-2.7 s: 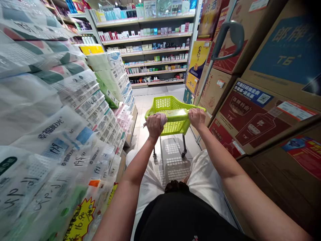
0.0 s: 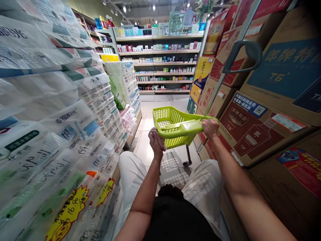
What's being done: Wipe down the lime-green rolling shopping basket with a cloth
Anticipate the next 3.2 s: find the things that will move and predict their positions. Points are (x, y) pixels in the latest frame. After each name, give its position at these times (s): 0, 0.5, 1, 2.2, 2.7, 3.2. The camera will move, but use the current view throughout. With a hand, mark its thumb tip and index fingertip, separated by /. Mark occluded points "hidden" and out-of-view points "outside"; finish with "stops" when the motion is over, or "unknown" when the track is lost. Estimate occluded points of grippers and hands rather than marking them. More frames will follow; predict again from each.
pale pink cloth: (159, 139) (160, 141) (161, 144) (162, 133) (157, 141) (163, 144)
right hand: (203, 123)/(201, 125) (206, 124)/(204, 127) (206, 124)/(204, 127) (208, 124)/(205, 127) (207, 124)/(202, 122) (182, 139)/(180, 139)

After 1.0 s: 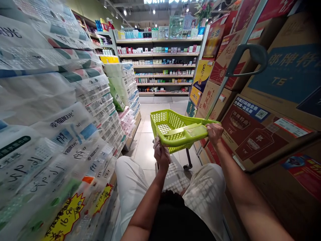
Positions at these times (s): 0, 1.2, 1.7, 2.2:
pale pink cloth: (161, 147) (162, 136) (157, 145) (163, 147)
left hand: (159, 143)/(160, 139) (166, 139)/(167, 137) (161, 144)/(159, 140) (166, 146)/(166, 144)
right hand: (207, 127)/(205, 130) (210, 127)/(206, 130) (208, 128)/(203, 125) (183, 142)/(181, 143)

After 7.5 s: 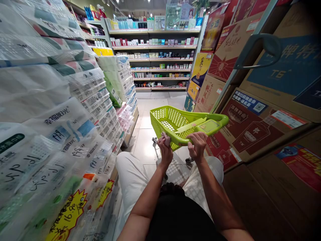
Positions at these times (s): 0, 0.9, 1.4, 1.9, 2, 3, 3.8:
lime-green rolling shopping basket: (180, 126) (179, 127) (178, 129) (177, 129) (177, 129) (173, 130) (172, 131)
pale pink cloth: (164, 140) (165, 145) (164, 148) (164, 151) (164, 151) (160, 139) (165, 134)
right hand: (189, 144)/(186, 141) (191, 143)/(188, 142) (199, 144)/(194, 144) (201, 143)/(196, 144) (201, 143)/(196, 144) (203, 140)/(198, 142) (210, 137)/(203, 135)

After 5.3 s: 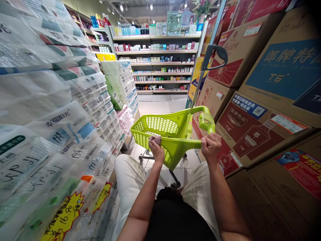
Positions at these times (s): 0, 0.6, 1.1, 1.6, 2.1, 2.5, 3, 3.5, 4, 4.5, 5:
pale pink cloth: (155, 140) (172, 144) (174, 146) (162, 143) (142, 142) (135, 140) (140, 137) (155, 137) (174, 137) (183, 150) (179, 151)
left hand: (159, 146)/(155, 140) (167, 148)/(169, 141) (170, 149)/(174, 142) (159, 147)/(160, 140) (144, 144)/(142, 139) (136, 141)/(133, 137) (140, 144)/(143, 136) (155, 145)/(159, 135) (171, 144)/(177, 135) (184, 152)/(188, 145) (179, 156)/(182, 151)
right hand: (203, 139)/(202, 145) (202, 140)/(201, 145) (204, 137)/(204, 141) (197, 138)/(197, 139) (200, 139)/(199, 140) (199, 140)/(199, 140) (199, 140)/(200, 140) (199, 141)/(196, 138) (203, 142)/(202, 132) (205, 144)/(202, 133) (200, 146)/(198, 136)

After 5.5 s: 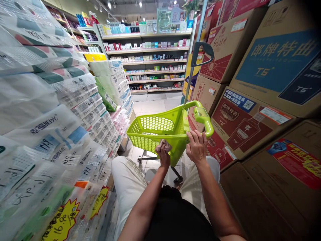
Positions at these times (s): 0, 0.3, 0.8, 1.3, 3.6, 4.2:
lime-green rolling shopping basket: (164, 132) (163, 132) (163, 133) (166, 136) stops
pale pink cloth: (165, 146) (166, 151) (159, 153) (153, 149) (127, 147) (153, 142)
left hand: (165, 151)/(165, 145) (167, 155)/(167, 149) (161, 153)/(158, 149) (157, 150)/(154, 147) (131, 148)/(126, 147) (147, 147)/(148, 140)
right hand: (189, 144)/(186, 133) (188, 144)/(185, 133) (175, 144)/(171, 135) (180, 143)/(177, 138) (163, 149)/(159, 143) (174, 146)/(170, 135)

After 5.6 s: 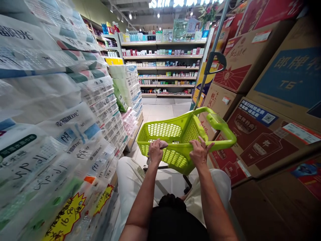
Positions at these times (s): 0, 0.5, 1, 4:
lime-green rolling shopping basket: (178, 140) (179, 134) (179, 136) (186, 138)
pale pink cloth: (161, 144) (167, 145) (149, 147) (154, 158)
left hand: (157, 148)/(161, 140) (161, 151)/(165, 142) (147, 152)/(148, 144) (152, 156)/(151, 152)
right hand: (195, 150)/(190, 143) (178, 147)/(172, 141) (180, 149)/(174, 144) (180, 153)/(176, 146)

